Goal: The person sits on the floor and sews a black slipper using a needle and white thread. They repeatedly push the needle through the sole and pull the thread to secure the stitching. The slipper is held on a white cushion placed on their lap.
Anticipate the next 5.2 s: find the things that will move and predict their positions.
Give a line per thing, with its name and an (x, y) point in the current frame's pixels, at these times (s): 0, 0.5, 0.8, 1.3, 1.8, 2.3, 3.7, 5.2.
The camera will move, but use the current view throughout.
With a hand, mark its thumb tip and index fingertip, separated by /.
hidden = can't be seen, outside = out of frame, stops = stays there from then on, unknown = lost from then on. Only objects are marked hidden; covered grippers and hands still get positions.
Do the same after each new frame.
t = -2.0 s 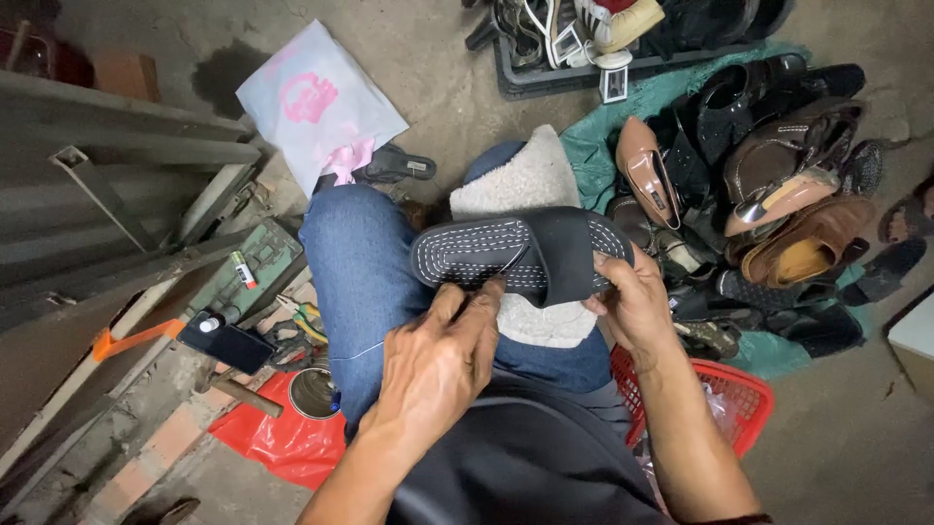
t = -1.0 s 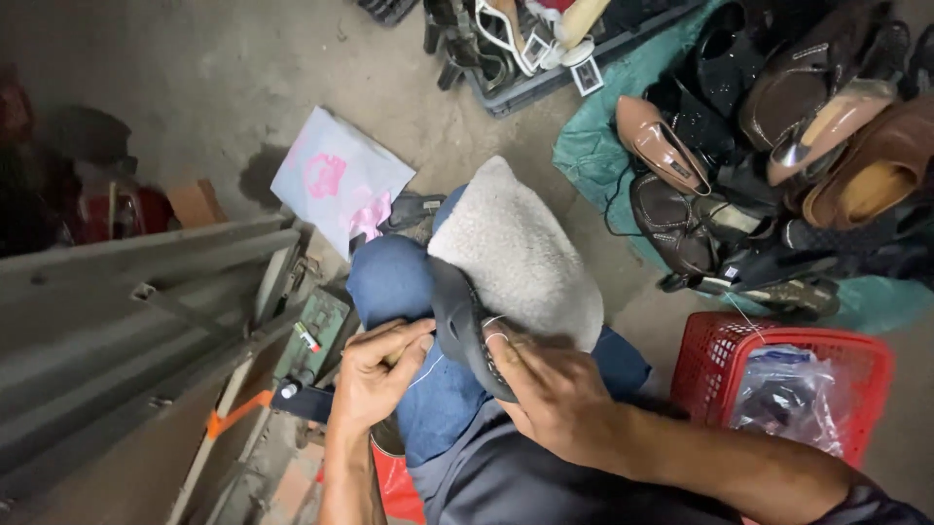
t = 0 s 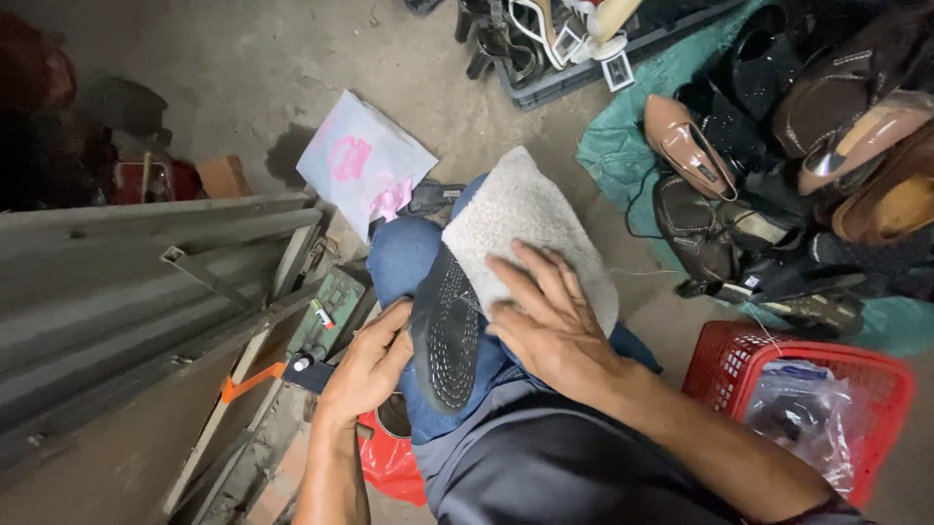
black slide slipper with white stitching: (447, 330) (448, 331) (446, 333) (440, 339) (453, 323) (520, 282) (527, 279) (538, 269)
sewing awl with wooden handle: (397, 332) (414, 317) (413, 339) (374, 376) (404, 360) (429, 329) (481, 314) (485, 299)
white thread: (474, 303) (468, 302) (462, 310) (413, 363) (435, 349) (461, 295) (497, 288) (505, 269)
left hand: (412, 317)/(439, 329) (431, 325)/(429, 339) (438, 326)/(421, 349) (408, 358)/(378, 391) (421, 347)/(426, 323) (442, 315)/(451, 290) (480, 319)/(480, 311) (506, 296)/(499, 303)
right hand: (486, 322)/(493, 308) (488, 306)/(472, 292) (496, 326)/(473, 284) (525, 370)/(508, 382) (471, 377)/(477, 289) (591, 274)/(607, 304) (591, 272)/(609, 307) (608, 262)/(623, 295)

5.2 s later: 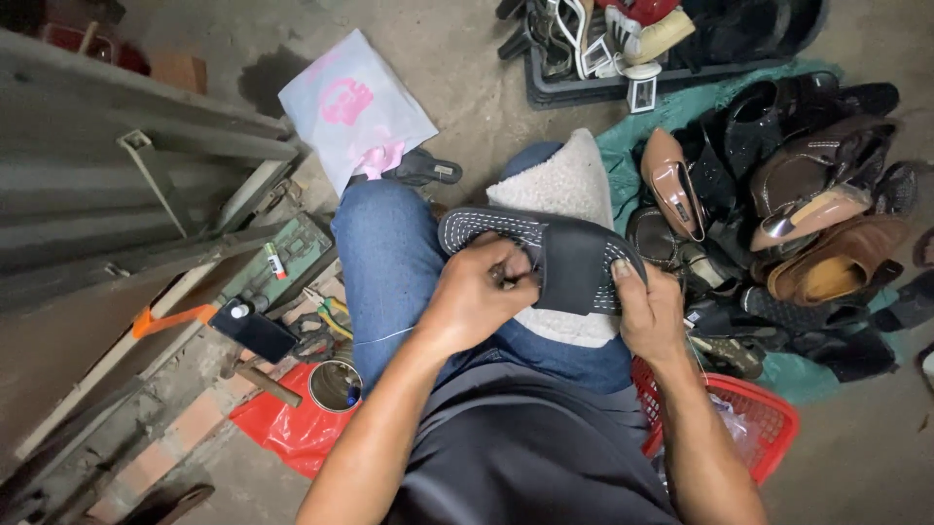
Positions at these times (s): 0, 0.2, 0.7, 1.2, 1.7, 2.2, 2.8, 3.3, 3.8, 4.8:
black slide slipper with white stitching: (546, 260) (544, 258) (539, 256) (536, 254) (470, 287) (458, 292) (538, 250) (549, 249) (550, 248) (544, 257)
sewing awl with wooden handle: (504, 276) (456, 277) (179, 465) (335, 346) (380, 332) (377, 331) (443, 320) (506, 290) (512, 289) (482, 272)
white thread: (525, 251) (511, 257) (381, 335) (435, 296) (517, 291) (603, 282) (461, 273) stops
left hand: (526, 276)/(518, 282) (493, 282)/(483, 280) (196, 438)/(214, 439) (348, 338)/(353, 331) (411, 302)/(429, 289) (403, 302)/(418, 293) (465, 337)/(479, 301) (518, 322)/(534, 274) (530, 312)/(543, 269) (501, 296)/(517, 269)
right hand: (621, 266)/(624, 301) (620, 261)/(626, 298) (607, 274)/(614, 302) (604, 274)/(605, 289) (478, 368)/(508, 302) (646, 279)/(638, 283) (646, 263)/(619, 272) (632, 234)/(625, 240) (634, 235)/(626, 241) (593, 284)/(592, 289)

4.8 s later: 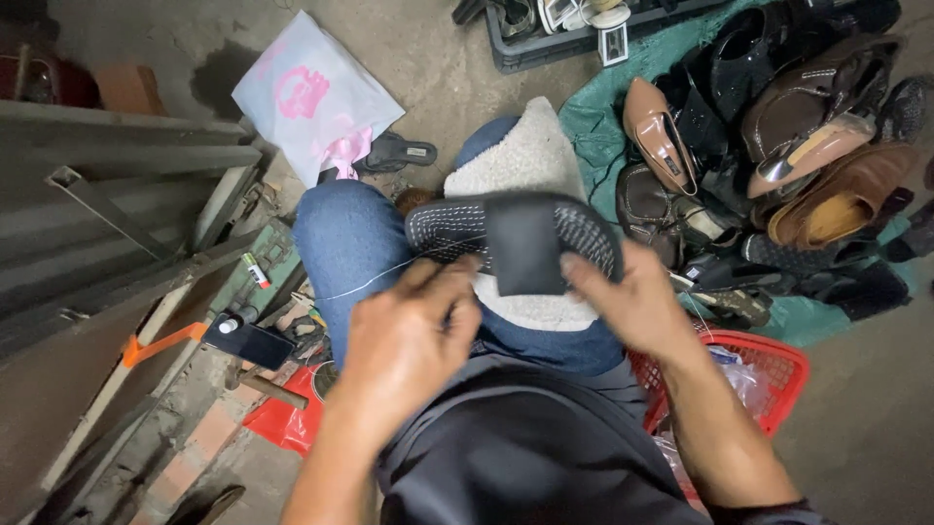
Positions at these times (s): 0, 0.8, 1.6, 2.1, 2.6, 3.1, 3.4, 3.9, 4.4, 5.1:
black slide slipper with white stitching: (514, 242) (466, 273) (427, 298) (435, 297) (426, 296) (427, 297) (427, 297) (507, 243) (521, 228) (518, 229)
sewing awl with wooden handle: (442, 271) (386, 291) (371, 290) (374, 292) (369, 303) (321, 328) (327, 340) (381, 318) (452, 290) (447, 260)
white thread: (372, 280) (372, 280) (461, 264) (468, 271) (454, 277) (373, 295) (373, 291) (405, 272) (405, 269) (466, 249)
left hand: (463, 296)/(480, 263) (434, 287)/(437, 268) (391, 297)/(398, 292) (403, 296)/(405, 288) (387, 298)/(385, 305) (360, 319)/(344, 334) (355, 323)/(319, 359) (405, 300)/(415, 306) (459, 283)/(467, 286) (444, 260)/(443, 268)
right hand: (567, 266)/(569, 270) (508, 353)/(491, 278) (503, 269)/(499, 269) (501, 293)/(476, 296) (475, 293)/(454, 252) (507, 325)/(477, 344) (428, 435)/(415, 325) (596, 259)/(596, 294) (608, 223)/(612, 261) (608, 230)/(607, 274)

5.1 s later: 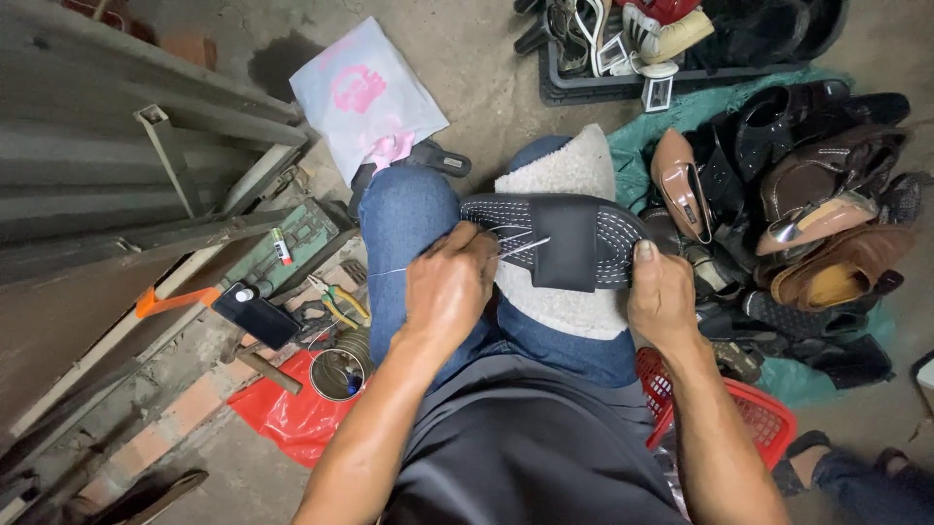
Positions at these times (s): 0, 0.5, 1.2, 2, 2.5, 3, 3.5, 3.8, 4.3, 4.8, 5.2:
black slide slipper with white stitching: (558, 241) (538, 262) (512, 283) (501, 283) (543, 274) (511, 282) (514, 272) (531, 267) (521, 270) (535, 264) (545, 261)
sewing awl with wooden handle: (496, 254) (219, 398) (419, 328) (418, 294) (455, 301) (418, 343) (438, 298) (472, 285) (469, 278) (485, 277) (498, 276)
white thread: (518, 245) (389, 314) (668, 259) (456, 275) (475, 278) (388, 297) stops
left hand: (494, 253)/(492, 260) (268, 377)/(273, 378) (448, 326)/(435, 268) (445, 281)/(461, 272) (478, 287)/(495, 282) (420, 373)/(442, 319) (436, 338)/(453, 284) (473, 324)/(482, 302) (463, 310)/(470, 286) (482, 295)/(487, 298) (494, 300)/(506, 304)
right hand: (647, 251)/(638, 293) (578, 309)/(599, 333) (831, 214)/(778, 247) (598, 297)/(599, 305) (554, 343)/(592, 336) (524, 345)/(545, 365) (540, 324)/(549, 353) (563, 311)/(570, 354) (543, 315)/(557, 355) (559, 310)/(565, 349) (576, 303)/(583, 330)

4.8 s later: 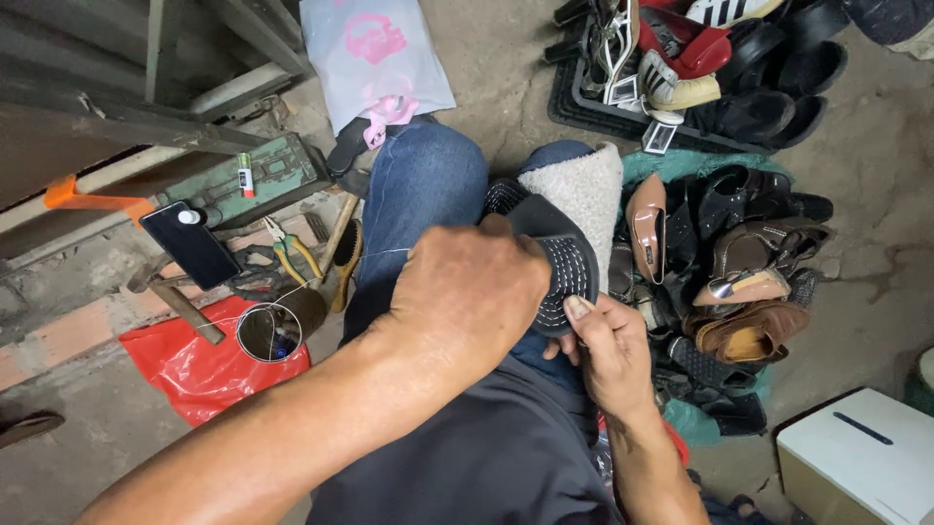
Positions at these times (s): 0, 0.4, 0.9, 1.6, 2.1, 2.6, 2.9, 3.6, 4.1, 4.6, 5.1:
black slide slipper with white stitching: (552, 255) (556, 255) (504, 252) (518, 251) (480, 253) (480, 258) (486, 255) (505, 253) (523, 255) (506, 255) (504, 257)
sewing awl with wooden handle: (513, 253) (525, 255) (456, 280) (452, 256) (423, 260) (428, 263) (434, 259) (463, 245) (474, 250) (435, 268) (333, 318)
white thread: (382, 252) (382, 252) (382, 252) (382, 252) (613, 238) (567, 232) (596, 224) (560, 236) (540, 204) (581, 244) (442, 280)
left hand: (504, 271)/(506, 275) (518, 278)/(523, 286) (471, 282)/(477, 268) (486, 264)/(491, 244) (443, 247)/(446, 260) (455, 248)/(451, 270) (460, 247)/(455, 263) (470, 246)/(462, 259) (487, 256)/(471, 260) (458, 261)/(433, 282) (378, 318)/(337, 318)
right hand: (572, 303)/(568, 343) (585, 301)/(580, 329) (487, 329)/(527, 281) (486, 330)/(551, 269) (652, 236)/(668, 223) (570, 241)/(556, 230) (619, 241)/(626, 244) (536, 249)/(525, 235) (560, 261)/(545, 220) (547, 263)/(549, 223) (552, 277)/(536, 255)

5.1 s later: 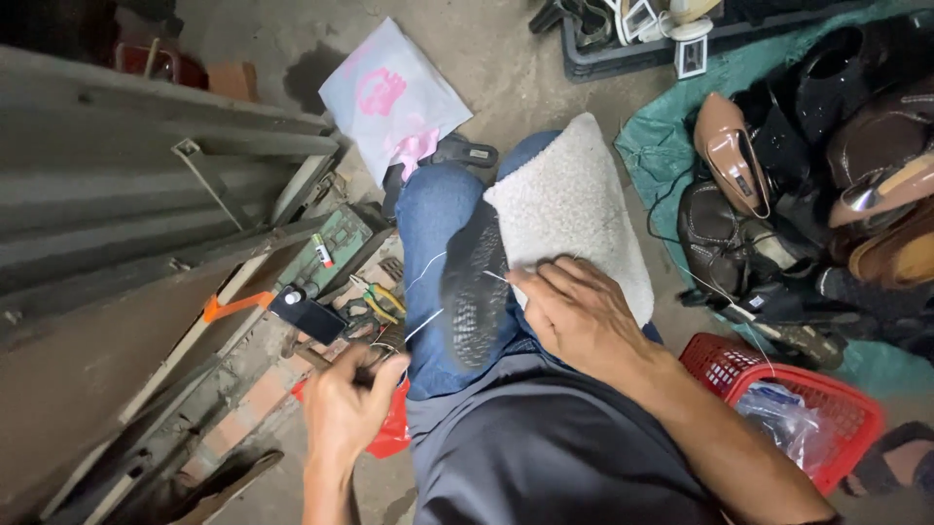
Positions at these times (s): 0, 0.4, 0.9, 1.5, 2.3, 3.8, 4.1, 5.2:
black slide slipper with white stitching: (473, 289) (473, 289) (464, 276) (539, 263) (555, 258) (449, 293) stops
sewing awl with wooden handle: (371, 369) (404, 344) (421, 340) (476, 342) (476, 303) (402, 333) (270, 413) (221, 462)
white thread: (425, 324) (449, 314) (474, 306) (535, 320) (511, 273) (469, 329) (372, 343) (401, 364)
left hand: (403, 362)/(381, 365) (435, 335)/(412, 354) (447, 338)/(441, 327) (497, 336)/(487, 334) (490, 298)/(506, 267) (443, 321)/(465, 281) (267, 394)/(293, 391) (213, 435)/(228, 462)
right hand: (535, 289)/(510, 273) (537, 331)/(532, 295) (464, 337)/(476, 325) (557, 329)/(573, 325) (600, 322)/(589, 318) (399, 396)/(386, 388) (441, 273)/(405, 235) (609, 245)/(603, 245)

